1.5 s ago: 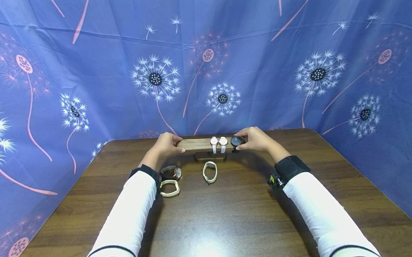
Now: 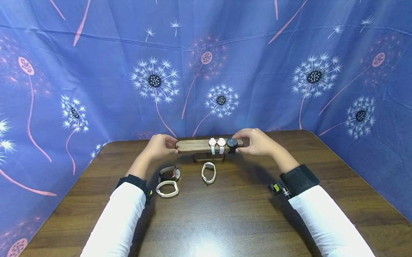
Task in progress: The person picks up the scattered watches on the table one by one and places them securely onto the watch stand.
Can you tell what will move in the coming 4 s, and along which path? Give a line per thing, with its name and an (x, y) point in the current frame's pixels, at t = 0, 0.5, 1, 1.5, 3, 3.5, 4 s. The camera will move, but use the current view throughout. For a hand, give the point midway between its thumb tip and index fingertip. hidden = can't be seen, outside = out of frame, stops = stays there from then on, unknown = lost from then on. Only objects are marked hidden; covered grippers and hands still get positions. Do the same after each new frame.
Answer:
white-dial watch with dark strap: (173, 173) (173, 173) (173, 173) (173, 173) (174, 172) (173, 165) (184, 155)
left hand: (179, 147) (178, 158) (173, 165) (171, 169) (168, 179) (170, 170) (179, 161)
right hand: (239, 145) (240, 161) (234, 171) (234, 173) (237, 173) (238, 173) (236, 170)

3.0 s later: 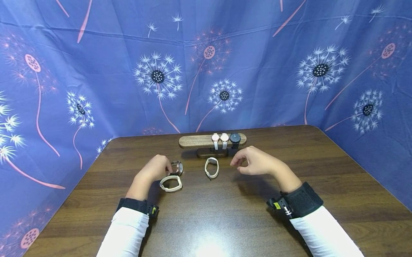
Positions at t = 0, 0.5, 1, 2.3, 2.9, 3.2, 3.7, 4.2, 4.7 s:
white-dial watch with dark strap: (177, 168) (177, 161) (187, 150) (208, 146) (213, 147) (215, 145) (212, 144) (202, 146) (197, 151)
left hand: (171, 174) (173, 165) (182, 157) (201, 153) (207, 154) (209, 151) (206, 147) (195, 142) (195, 142)
right hand: (240, 169) (241, 168) (239, 165) (224, 149) (217, 149) (217, 147) (215, 146) (210, 151) (211, 152)

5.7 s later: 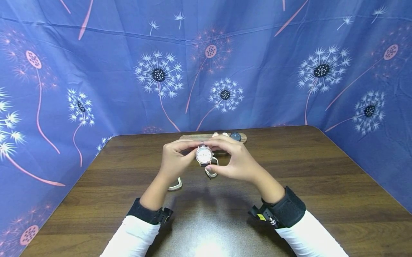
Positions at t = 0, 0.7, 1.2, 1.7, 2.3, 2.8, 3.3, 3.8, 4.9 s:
white-dial watch with dark strap: (204, 156) (208, 151) (208, 153) (206, 155) (191, 146) (169, 142) (171, 139) (175, 140) (182, 141)
left hand: (204, 147) (209, 153) (210, 155) (210, 157) (194, 148) (172, 143) (174, 141) (177, 141) (185, 143)
right hand: (209, 157) (213, 153) (213, 155) (212, 156) (237, 137) (258, 130) (254, 134) (249, 138) (248, 140)

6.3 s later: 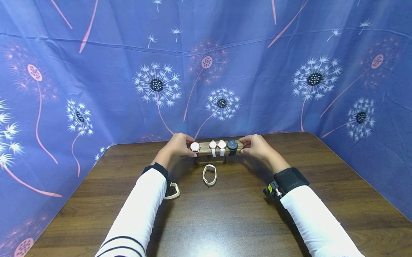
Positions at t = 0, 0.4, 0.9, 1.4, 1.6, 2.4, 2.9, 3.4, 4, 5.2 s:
white-dial watch with dark strap: (195, 148) (201, 147) stops
cream-strap watch: (172, 191) (172, 191) (172, 191) (172, 191) (172, 191) (172, 191) (172, 191) (172, 191) (166, 194) (194, 163)
left hand: (199, 149) (205, 149) (207, 149) (208, 149) (208, 149) (197, 152) (184, 166) (173, 176) (173, 187) (193, 158)
right hand: (245, 147) (245, 147) (245, 147) (245, 147) (245, 147) (247, 148) (238, 157) (232, 169) (233, 169) (222, 165)

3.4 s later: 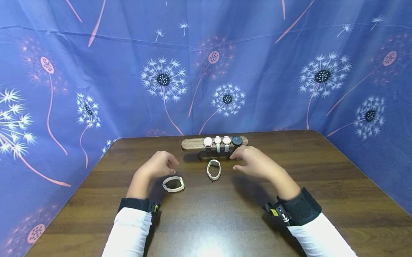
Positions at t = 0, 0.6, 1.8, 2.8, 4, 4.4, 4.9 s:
cream-strap watch: (173, 184) (174, 185) (204, 151) (221, 154) (210, 158) (192, 146) (172, 140)
left hand: (179, 170) (178, 182) (199, 153) (222, 166) (216, 162) (198, 151) (177, 144)
right hand: (237, 165) (238, 165) (227, 161) (229, 148) (221, 156) (237, 141) (257, 134)

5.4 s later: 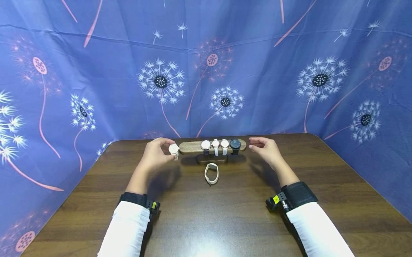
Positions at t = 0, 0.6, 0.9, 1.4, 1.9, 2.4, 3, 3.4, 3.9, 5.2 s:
cream-strap watch: (174, 151) (178, 148) (181, 148) (183, 148) (185, 148) (186, 148) (188, 148) (189, 148) (193, 147) (195, 146)
left hand: (178, 151) (181, 148) (184, 149) (186, 149) (190, 150) (191, 149) (193, 149) (194, 148) (198, 148) (201, 148)
right hand: (254, 143) (247, 145) stops

